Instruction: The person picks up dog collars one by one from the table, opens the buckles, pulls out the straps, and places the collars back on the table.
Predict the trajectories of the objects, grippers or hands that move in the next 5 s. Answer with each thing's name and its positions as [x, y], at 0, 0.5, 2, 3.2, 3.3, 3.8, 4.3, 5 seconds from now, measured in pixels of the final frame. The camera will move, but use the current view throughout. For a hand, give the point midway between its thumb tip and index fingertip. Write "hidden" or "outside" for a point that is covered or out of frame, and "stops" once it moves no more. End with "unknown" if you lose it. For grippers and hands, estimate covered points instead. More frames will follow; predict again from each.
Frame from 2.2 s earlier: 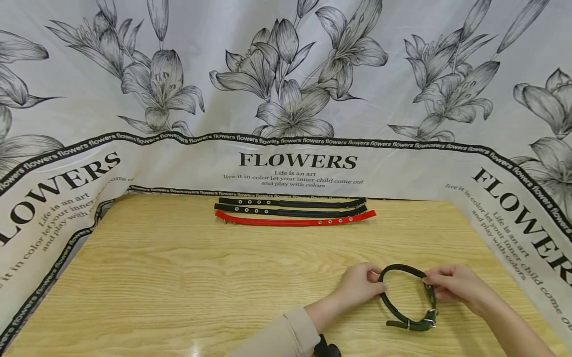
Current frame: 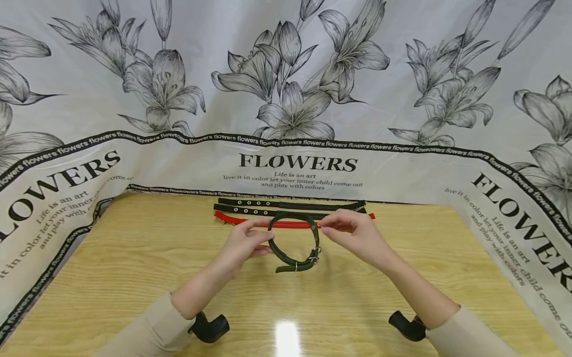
dark green dog collar: [294, 242] [294, 244] [287, 268] [286, 274] [286, 274] [287, 269] [288, 268] [284, 261]
left hand: [282, 227] [281, 229] [293, 266] [293, 270] [292, 270] [287, 264] [287, 260] [276, 249]
right hand: [326, 232] [314, 261] [311, 265] [306, 265] [307, 265] [316, 249] [314, 240] [317, 260]

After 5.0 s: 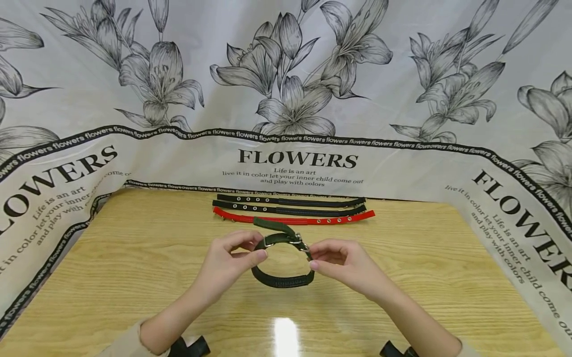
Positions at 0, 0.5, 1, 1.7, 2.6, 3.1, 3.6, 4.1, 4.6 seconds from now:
left hand: [276, 247] [278, 245] [281, 248] [276, 244] [268, 243] [273, 245] [272, 243] [263, 240] [268, 242]
right hand: [317, 258] [315, 255] [312, 250] [315, 249] [319, 257] [310, 244] [313, 245] [315, 246] [309, 238]

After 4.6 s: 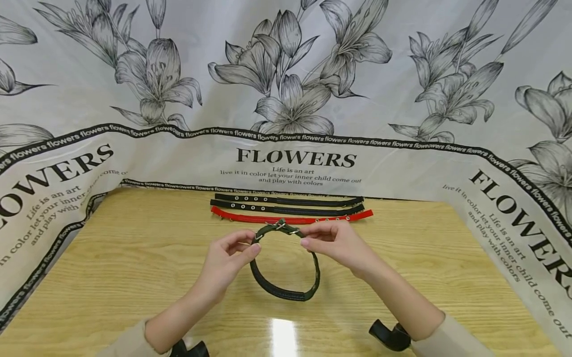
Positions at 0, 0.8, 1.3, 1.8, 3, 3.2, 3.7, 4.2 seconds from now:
dark green dog collar: [284, 261] [283, 258] [284, 252] [285, 244] [288, 234] stops
left hand: [268, 242] [261, 234] [253, 227] [240, 216] [227, 217] [225, 215] [221, 217] [218, 220]
right hand: [310, 237] [312, 234] [331, 231] [349, 216] [363, 217] [365, 218] [368, 223] [367, 224]

